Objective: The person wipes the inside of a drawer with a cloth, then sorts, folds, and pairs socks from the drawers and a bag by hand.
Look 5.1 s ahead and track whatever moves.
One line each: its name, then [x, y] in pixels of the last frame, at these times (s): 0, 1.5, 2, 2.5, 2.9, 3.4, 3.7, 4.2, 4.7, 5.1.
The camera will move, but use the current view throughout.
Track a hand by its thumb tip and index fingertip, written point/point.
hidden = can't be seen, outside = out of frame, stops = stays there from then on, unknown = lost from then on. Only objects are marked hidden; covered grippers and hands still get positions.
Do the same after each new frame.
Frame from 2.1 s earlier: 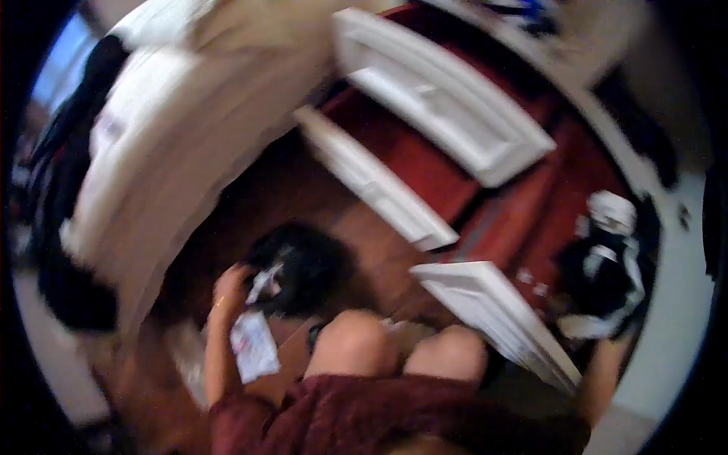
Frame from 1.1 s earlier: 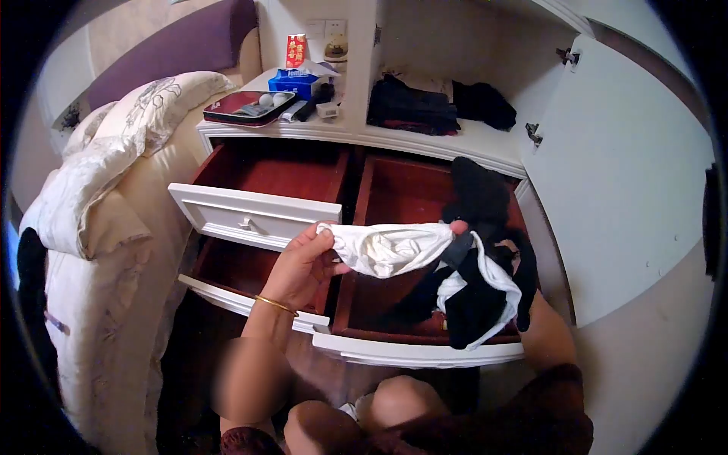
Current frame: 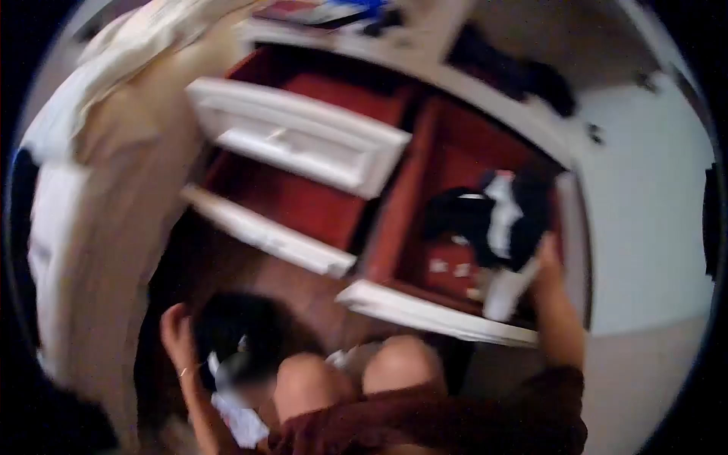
bunch of black socks: [500, 222] [566, 217] [580, 208] [602, 225] [558, 127] [528, 225] stops
long white sock: [503, 225] hidden [532, 163] [461, 173] [465, 169] [461, 206] [459, 208] [463, 205] [488, 205] [490, 229]
black socks with cardboard label: hidden hidden hidden hidden hidden hidden hidden hidden [544, 165] [500, 183]
left hand: [187, 319]/[182, 306] [547, 253]/[535, 231] [503, 176]/[503, 177] [446, 130]/[431, 113] [450, 124]/[441, 94] [448, 240]/[453, 218] [443, 244]/[453, 222] [451, 245]/[462, 222] [482, 237]/[496, 184] [494, 182]/[488, 174]
right hand: [533, 182]/[519, 182] [559, 186]/[554, 172] [595, 202]/[591, 179] [606, 198]/[600, 174] [557, 152]/[555, 127] [470, 219]/[465, 232] [507, 186]/[504, 170] [519, 206]/[514, 191] [557, 152]/[548, 144] [505, 146]/[504, 153]

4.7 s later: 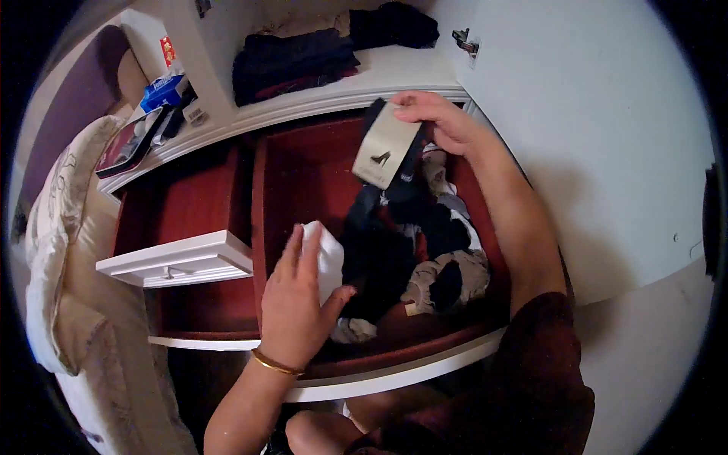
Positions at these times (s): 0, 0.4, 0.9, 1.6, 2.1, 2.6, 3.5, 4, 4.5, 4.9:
long white sock: [326, 259] [318, 309] [319, 322] [310, 320] stops
black socks with cardboard label: [389, 146] [296, 250] [320, 271] [354, 284] stops
light grey sock: hidden hidden [393, 164] [300, 237] [272, 242] [266, 246] [290, 237] [282, 240] [286, 241] [264, 242]
small darker grey sock: hidden hidden hidden hidden hidden hidden [455, 215] [408, 198] [301, 250] [270, 268]
off-white sock: hidden hidden hidden hidden [438, 180] [438, 180] [438, 180] [438, 180] [420, 183] [406, 186]
left hand: [346, 293]/[320, 232] [291, 253]/[292, 237] [331, 292]/[309, 263] [314, 264]/[315, 218] [253, 240]/[275, 204] [247, 241]/[259, 215] [302, 251]/[298, 228] [289, 250]/[296, 240] [291, 241]/[297, 218] [271, 248]/[271, 230]
right hand: [400, 114]/[388, 109] [329, 160]/[340, 163] [408, 149]/[393, 146] [330, 157]/[313, 137] [377, 229]/[378, 220] [397, 245]/[388, 236] [371, 158]/[371, 155] [407, 186]/[400, 177] [302, 231]/[291, 217] [420, 197]/[415, 184]

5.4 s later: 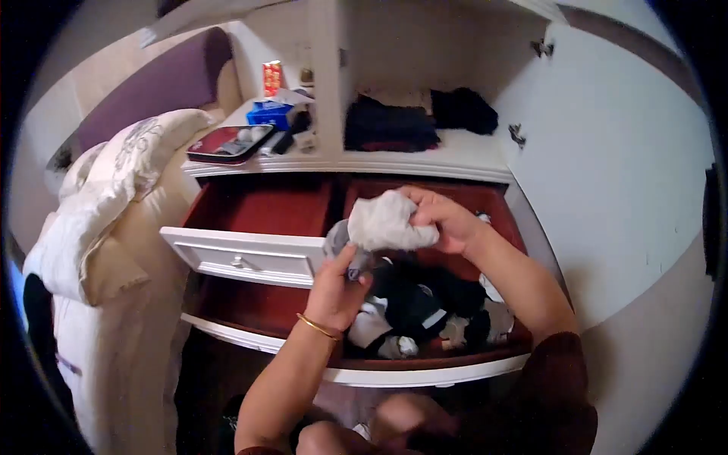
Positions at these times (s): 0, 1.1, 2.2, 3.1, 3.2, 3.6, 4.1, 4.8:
light grey sock: [341, 242] [214, 418] hidden hidden hidden hidden hidden hidden
small darker grey sock: [356, 259] [202, 440] hidden hidden hidden hidden hidden hidden
off-white sock: [389, 223] [226, 429] hidden hidden hidden hidden hidden hidden
white ankle sock with red tab: [491, 289] [491, 289] [491, 289] [471, 233] [472, 240] [453, 246] [450, 233] [458, 237]
black ankle sock: hidden hidden hidden [458, 217] [455, 222] [426, 235] [425, 229] [432, 235]
left hand: [349, 245]/[357, 236] [236, 444]/[218, 408] [240, 412]/[238, 407] [431, 314]/[438, 292] [444, 298]/[440, 252] [435, 274]/[436, 254] [400, 250]/[412, 254] [397, 240]/[408, 227]
right hand: [416, 223]/[385, 201] [240, 423]/[239, 416] [442, 252]/[440, 244] [475, 212]/[458, 198] [474, 208]/[453, 196] [456, 202]/[436, 180] [461, 185]/[454, 168] [470, 197]/[456, 177]

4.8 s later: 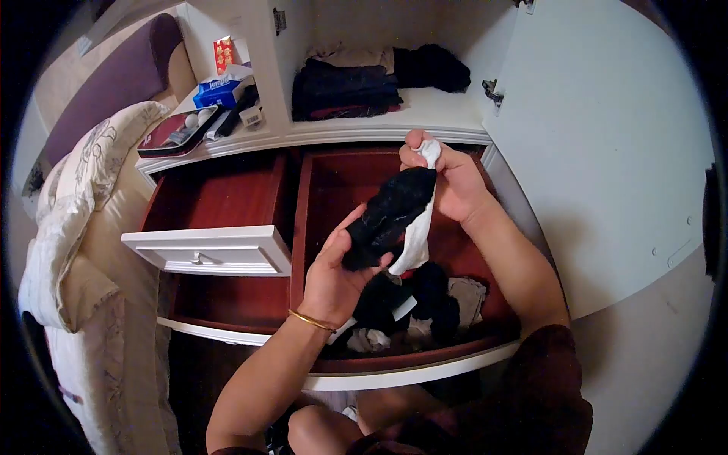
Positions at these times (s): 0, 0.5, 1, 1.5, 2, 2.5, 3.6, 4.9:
white ankle sock with red tab: [419, 222] [380, 237] [393, 217] [385, 207] [363, 240] [344, 234] [329, 231] outside
black ankle sock: [389, 216] [353, 249] [358, 249] [364, 250] [355, 265] [338, 263] [329, 257] hidden
beige socks: [466, 301] [466, 301] [466, 301] [466, 301] [461, 298] [367, 211] stops
flat wooden stick: hidden hidden hidden hidden [465, 325] [465, 325] [417, 238] outside
left hand: [345, 227]/[362, 207] [369, 237]/[383, 233] [361, 232]/[376, 233] [344, 224]/[379, 219] [349, 239]/[352, 232] [332, 241]/[330, 228] [323, 239]/[317, 221] outside
right hand: [435, 167]/[415, 143] [372, 183]/[371, 165] [410, 144]/[411, 139] [363, 275]/[339, 248] [461, 310]/[462, 300] [457, 305]/[465, 291] [459, 225]/[451, 235] [221, 380]/[177, 369]

